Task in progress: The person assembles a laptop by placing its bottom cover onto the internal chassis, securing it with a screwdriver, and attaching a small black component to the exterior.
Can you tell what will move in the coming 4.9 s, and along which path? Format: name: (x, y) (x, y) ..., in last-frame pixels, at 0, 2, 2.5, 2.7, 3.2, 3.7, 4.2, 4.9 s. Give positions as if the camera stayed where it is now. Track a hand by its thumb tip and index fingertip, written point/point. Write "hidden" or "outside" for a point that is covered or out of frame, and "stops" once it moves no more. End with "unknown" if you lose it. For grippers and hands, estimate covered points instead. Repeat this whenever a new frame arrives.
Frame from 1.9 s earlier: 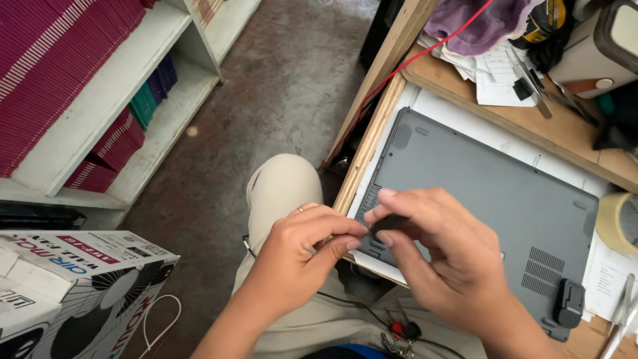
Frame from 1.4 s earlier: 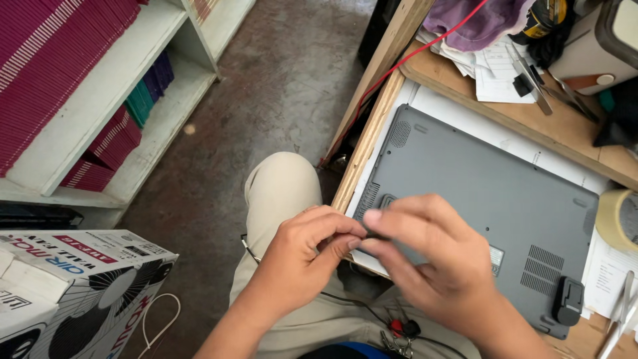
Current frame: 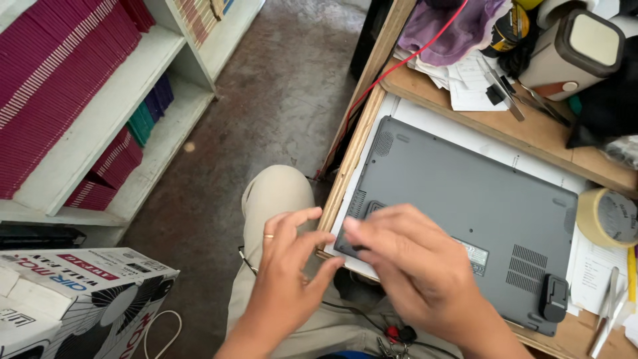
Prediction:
small black screwdriver: (359, 247) outside outside outside outside outside (631, 251) (495, 224)
right hand: (359, 253)/(351, 222) outside outside outside outside (633, 259)/outside (591, 240)/(592, 229) (484, 223)/(477, 224)

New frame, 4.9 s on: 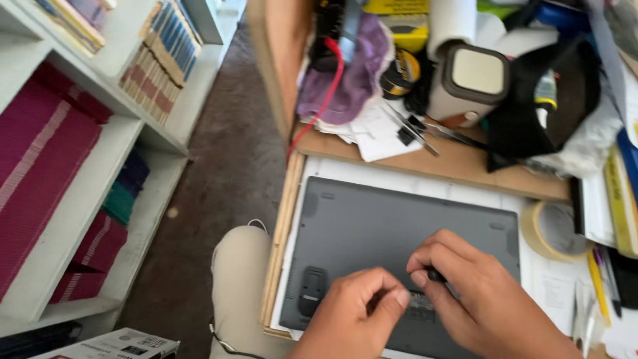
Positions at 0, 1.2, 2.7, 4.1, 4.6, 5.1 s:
small black screwdriver: (434, 274) (323, 171) (346, 133) (307, 155) stops
left hand: (402, 295)/(400, 307) (306, 291)/(310, 292) (296, 274)/(304, 283) stops
right hand: (423, 275)/(416, 277) (325, 179)/(321, 180) (341, 137)/(346, 111) (298, 156)/(291, 124) stops

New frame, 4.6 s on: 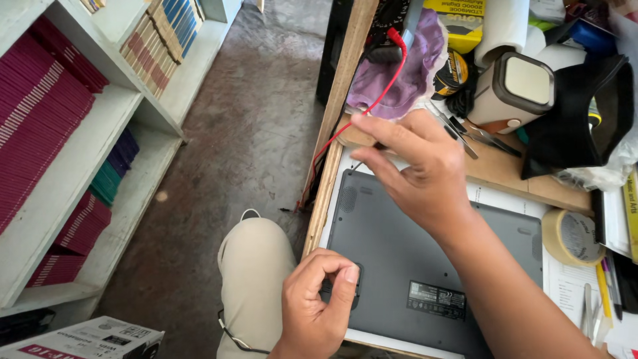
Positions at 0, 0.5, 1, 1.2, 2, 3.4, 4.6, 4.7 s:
small black screwdriver: (371, 152) (373, 150) (379, 149) (375, 152) (483, 145) (502, 280) (543, 220) (545, 222)
left hand: (349, 268)/(353, 280) (349, 269)/(353, 279) (351, 268)/(355, 281) (351, 269)/(355, 281) (368, 262)/(371, 268) (415, 262)/(410, 279) (434, 288)/(429, 282) (435, 289)/(429, 282)
right hand: (359, 149)/(360, 115) (359, 151)/(362, 115) (368, 151)/(365, 118) (374, 150)/(366, 114) (459, 152)/(462, 124) (492, 277)/(492, 270) (553, 224)/(554, 224) (558, 225)/(543, 221)

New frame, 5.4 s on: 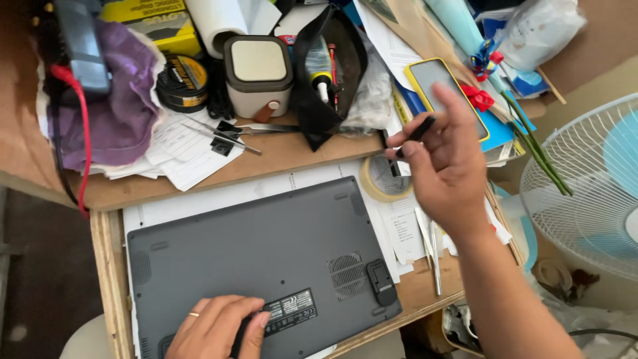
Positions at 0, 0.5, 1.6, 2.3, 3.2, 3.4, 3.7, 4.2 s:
small black screwdriver: (414, 137) (396, 146) (378, 152) (377, 154) (378, 159) (376, 158) (377, 158) (398, 253)
left hand: (259, 307)/(261, 301) (261, 306)/(261, 303) (250, 318)/(251, 311) (137, 335)/(129, 314) (157, 334)/(137, 309) (159, 337)/(139, 313) (160, 339)/(139, 317) (178, 335)/(142, 301)
right hand: (409, 143)/(432, 91) (391, 146)/(400, 123) (377, 151)/(375, 122) (366, 157)/(372, 123) (371, 157)/(373, 125) (376, 155)/(376, 123) (375, 158)/(372, 132) (377, 249)/(379, 229)

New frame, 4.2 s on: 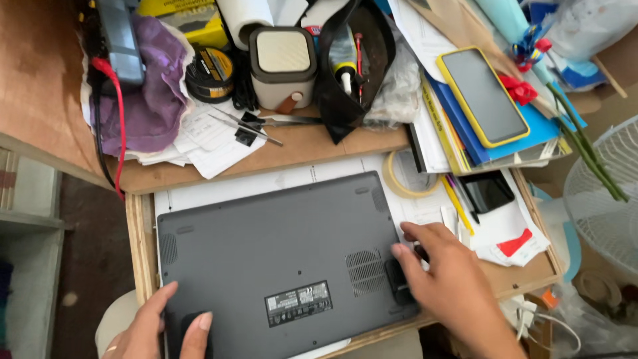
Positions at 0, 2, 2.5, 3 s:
gray laptop: (284, 267) hidden outside outside

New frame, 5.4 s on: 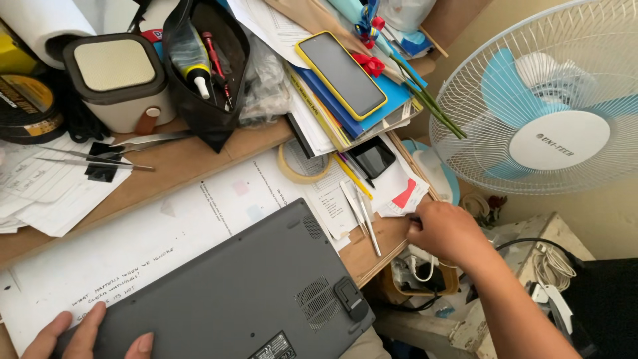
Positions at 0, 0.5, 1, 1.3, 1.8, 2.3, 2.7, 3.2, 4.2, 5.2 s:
gray laptop: hidden hidden hidden (218, 323) (214, 345) (216, 346) (215, 344) (216, 344) (221, 340) (222, 338)
small black screwdriver: (415, 218) (427, 208) (416, 214) (377, 219) (248, 221) (247, 218) (245, 219) (239, 199) (237, 208) (233, 231)
right hand: (415, 228)/(426, 232) (415, 217)/(419, 226) (419, 223)/(430, 228) (354, 230)/(352, 232) (239, 238)/(234, 243) (244, 236)/(240, 234) (239, 233)/(244, 238) (235, 220)/(222, 212) (244, 214)/(228, 181) (221, 242)/(208, 207)

